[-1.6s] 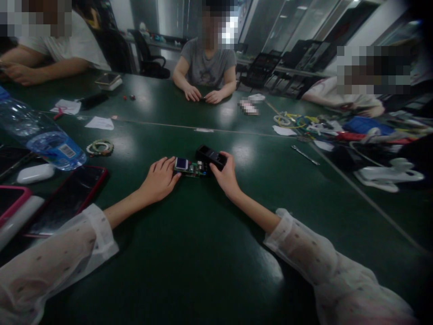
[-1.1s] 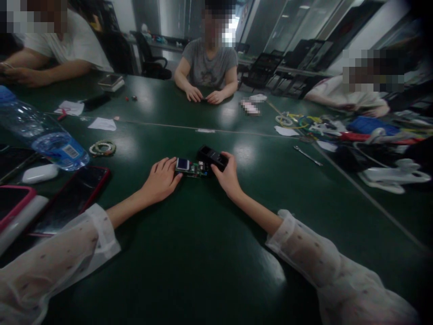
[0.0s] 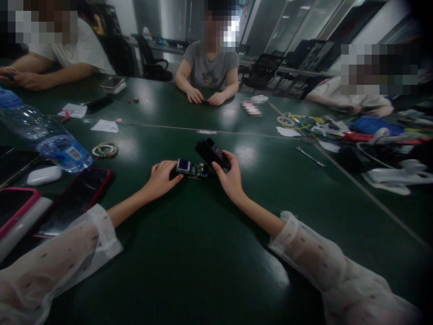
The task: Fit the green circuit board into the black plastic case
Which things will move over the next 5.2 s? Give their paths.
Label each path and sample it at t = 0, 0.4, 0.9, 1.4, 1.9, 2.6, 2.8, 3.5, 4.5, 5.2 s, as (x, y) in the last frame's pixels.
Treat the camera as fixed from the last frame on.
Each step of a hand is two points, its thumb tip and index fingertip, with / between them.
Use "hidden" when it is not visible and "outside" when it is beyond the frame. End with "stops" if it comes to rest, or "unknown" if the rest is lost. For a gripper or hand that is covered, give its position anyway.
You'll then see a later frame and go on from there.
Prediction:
black plastic case: (213, 155) (201, 161) (198, 164) (193, 170) (192, 170) (193, 169) (195, 170) (213, 154) (212, 160) (211, 161)
right hand: (214, 164)/(222, 151) (206, 171)/(210, 154) (204, 173)/(207, 156) (199, 181)/(200, 162) (199, 181)/(199, 162) (200, 181)/(202, 161) (201, 180)/(203, 162) (213, 165)/(223, 154) (213, 168)/(221, 155) (212, 169)/(220, 155)

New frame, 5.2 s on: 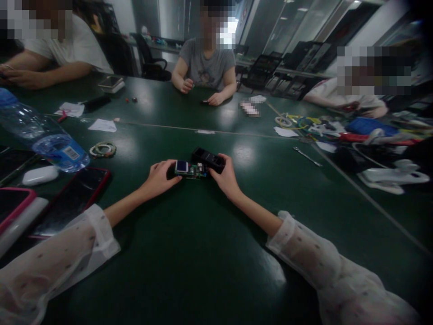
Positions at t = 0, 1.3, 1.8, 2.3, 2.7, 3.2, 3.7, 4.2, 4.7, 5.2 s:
black plastic case: (209, 161) (197, 164) (194, 167) (192, 171) stops
right hand: (211, 169)/(218, 155) (203, 173)/(207, 155) (200, 177)/(202, 159) (198, 181)/(200, 164) stops

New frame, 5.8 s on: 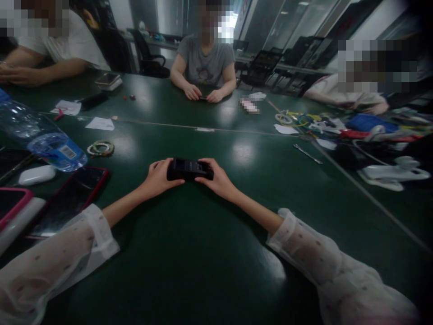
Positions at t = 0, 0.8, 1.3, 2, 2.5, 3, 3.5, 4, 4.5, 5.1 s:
black plastic case: (191, 169) (210, 155) (209, 157) (209, 158) (208, 158) (208, 159) (203, 153) (194, 164) (190, 171) (190, 173)
left hand: (183, 181)/(179, 161) (182, 179)/(179, 162) (182, 178)/(180, 162) (183, 179)/(180, 162) (183, 178)/(180, 162) (183, 179)/(180, 162) (182, 178)/(179, 162) (183, 179)/(177, 161) (185, 181)/(179, 158) (177, 166)/(180, 161)
right hand: (197, 180)/(199, 162) (211, 164)/(220, 152) (211, 165)/(218, 153) (211, 166)/(219, 151) (211, 166)/(217, 152) (210, 166)/(217, 153) (207, 168)/(215, 150) (200, 175)/(203, 156) (197, 181)/(197, 163) (198, 183)/(197, 165)

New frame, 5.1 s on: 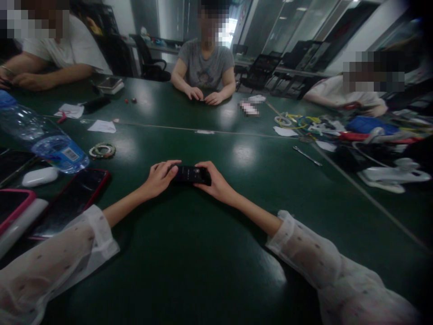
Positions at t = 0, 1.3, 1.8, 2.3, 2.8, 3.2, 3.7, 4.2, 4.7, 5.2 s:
black plastic case: (190, 175) (190, 176) (190, 176) (189, 173) (199, 159) (207, 158) (204, 161) (204, 162) (204, 162) (205, 156)
left hand: (177, 168)/(181, 163) (173, 162)/(182, 166) (173, 162)/(181, 164) (185, 180)/(180, 161) (182, 180)/(180, 162) (183, 180)/(180, 166) (184, 181)/(180, 168) (184, 180)/(180, 166) (185, 180)/(178, 171) (184, 180)/(177, 170)
right hand: (197, 185)/(197, 167) (197, 185)/(195, 169) (197, 184)/(196, 167) (197, 183)/(196, 164) (204, 172)/(210, 154) (209, 167)/(217, 154) (208, 169)/(213, 156) (208, 170)/(212, 155) (208, 170)/(212, 155) (210, 165)/(216, 152)

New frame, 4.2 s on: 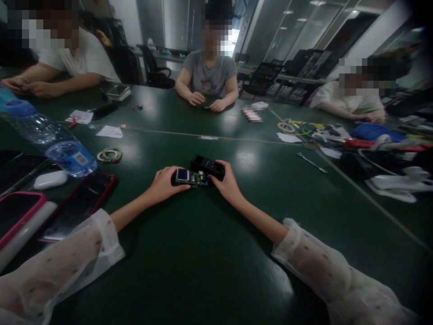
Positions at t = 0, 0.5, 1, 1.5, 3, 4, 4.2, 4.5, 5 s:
black plastic case: (208, 168) (208, 168) (209, 162) (198, 171) (194, 183) stops
right hand: (211, 176)/(216, 162) (211, 176)/(216, 161) (214, 171)/(220, 159) (206, 181)/(207, 163) (201, 192)/(200, 175) stops

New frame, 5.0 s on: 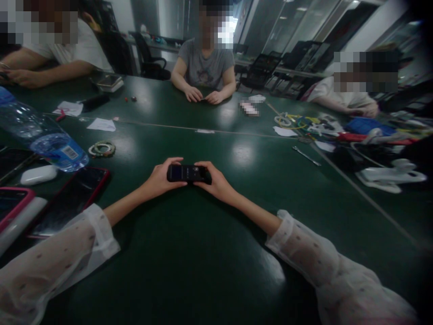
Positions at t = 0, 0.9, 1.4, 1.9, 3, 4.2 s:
black plastic case: (189, 174) (190, 172) (191, 170) (202, 156) (205, 161) (194, 163)
right hand: (197, 183)/(196, 165) (197, 183)/(196, 162) (197, 181)/(198, 162) (207, 169)/(216, 151) (207, 169)/(215, 154) (202, 174)/(205, 155)

